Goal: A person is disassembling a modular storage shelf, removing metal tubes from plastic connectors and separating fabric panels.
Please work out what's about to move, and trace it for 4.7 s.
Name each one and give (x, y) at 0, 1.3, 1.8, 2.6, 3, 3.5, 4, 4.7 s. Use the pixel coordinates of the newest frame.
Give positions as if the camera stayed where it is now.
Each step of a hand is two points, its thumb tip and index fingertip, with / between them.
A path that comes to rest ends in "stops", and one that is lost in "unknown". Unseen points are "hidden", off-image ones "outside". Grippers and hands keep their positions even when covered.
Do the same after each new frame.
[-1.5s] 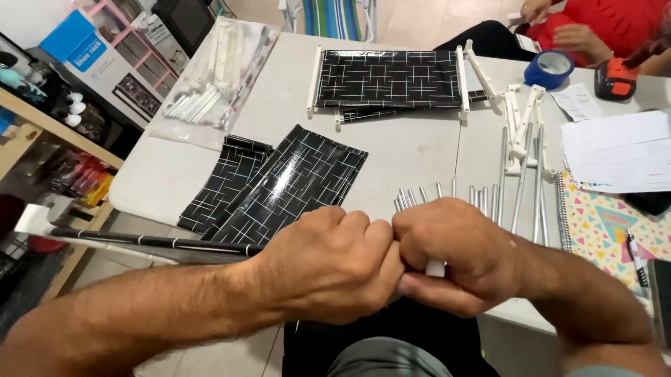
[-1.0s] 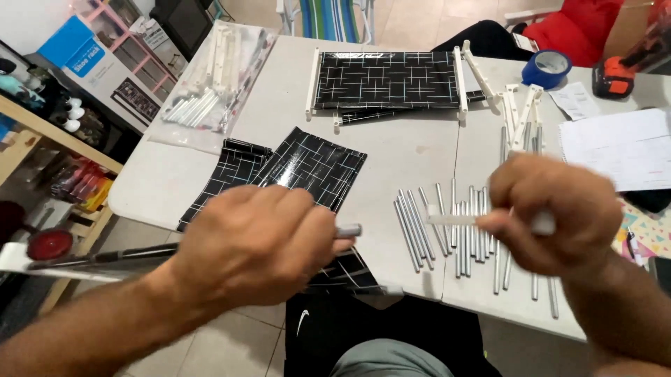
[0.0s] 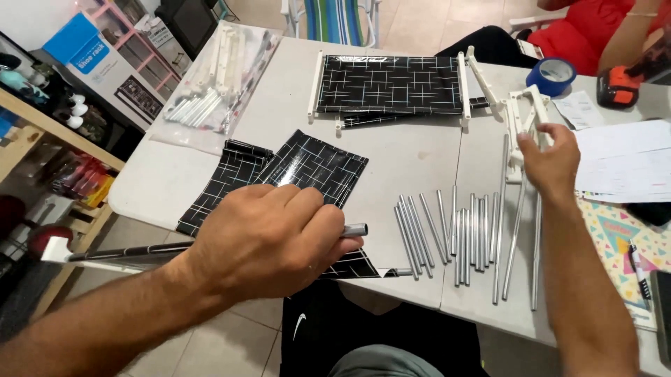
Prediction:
black patterned fabric panel: (199, 257) (252, 246) (260, 199) (271, 204) stops
white plastic connector bar: (89, 260) hidden hidden (183, 227) (288, 120) (285, 95) (282, 104) (260, 99)
long metal tube: (283, 272) (294, 270) (315, 230) (352, 159) (468, 192) (431, 198) (405, 199) (399, 200)
long metal tube: (220, 244) (234, 226) (225, 178) (208, 85) (455, 23) (457, 34) (430, 53) (410, 44)
right hand: (522, 137)/(535, 131) (333, 174)/(339, 181) (308, 139)/(317, 136) (335, 215)/(328, 193) (394, 204)/(408, 200) (440, 202)/(457, 214) (436, 209)/(453, 219) (461, 212)/(467, 214)

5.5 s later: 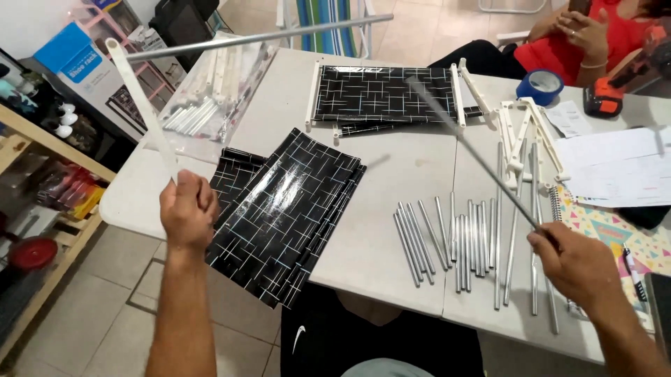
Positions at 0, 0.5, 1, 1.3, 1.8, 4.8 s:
white plastic connector bar: (150, 124) (284, 225) (338, 207) (341, 203) (345, 201) hidden
long metal tube: (484, 165) (500, 208) (528, 195) (520, 193) (519, 202) hidden
long metal tube: (260, 38) (382, 100) (454, 117) (461, 115) (470, 122) hidden
left hand: (186, 168)/(203, 199) (304, 253)/(316, 268) (352, 230)/(357, 248) stops
right hand: (531, 239)/(536, 241) (493, 266)/(504, 248) (509, 264)/(525, 255) (504, 263)/(516, 255) (502, 262)/(516, 254) unknown

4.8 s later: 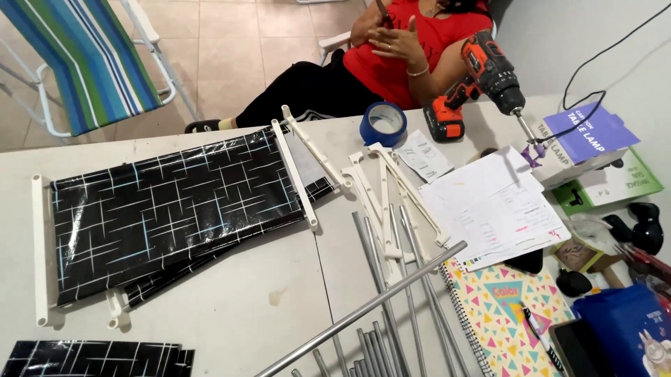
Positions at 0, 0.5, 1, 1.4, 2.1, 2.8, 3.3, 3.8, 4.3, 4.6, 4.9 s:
long metal tube: hidden hidden (471, 351) (610, 366) (482, 368) (399, 353) (494, 374) outside outside stops
long metal tube: hidden hidden (270, 266) (246, 287) (253, 297) (387, 329) (205, 291) (245, 317) (277, 308) (281, 300) (287, 298)

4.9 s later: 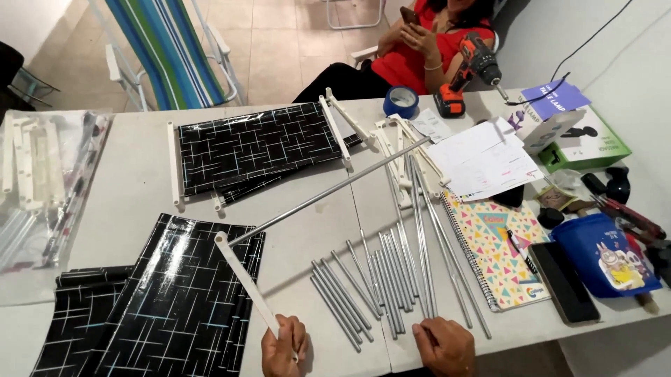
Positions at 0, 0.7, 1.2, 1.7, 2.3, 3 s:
white plastic connector bar: (255, 295) (295, 281) (268, 298) (273, 310) (306, 288) (280, 286)
long metal tube: (329, 191) (361, 210) (365, 202) (385, 222) (381, 224) (337, 203)
left hand: (283, 324)/(290, 343) (312, 323)/(317, 333) (298, 329)/(300, 349) (305, 337)/(300, 359) (316, 322)/(320, 336) (302, 320)/(312, 329)

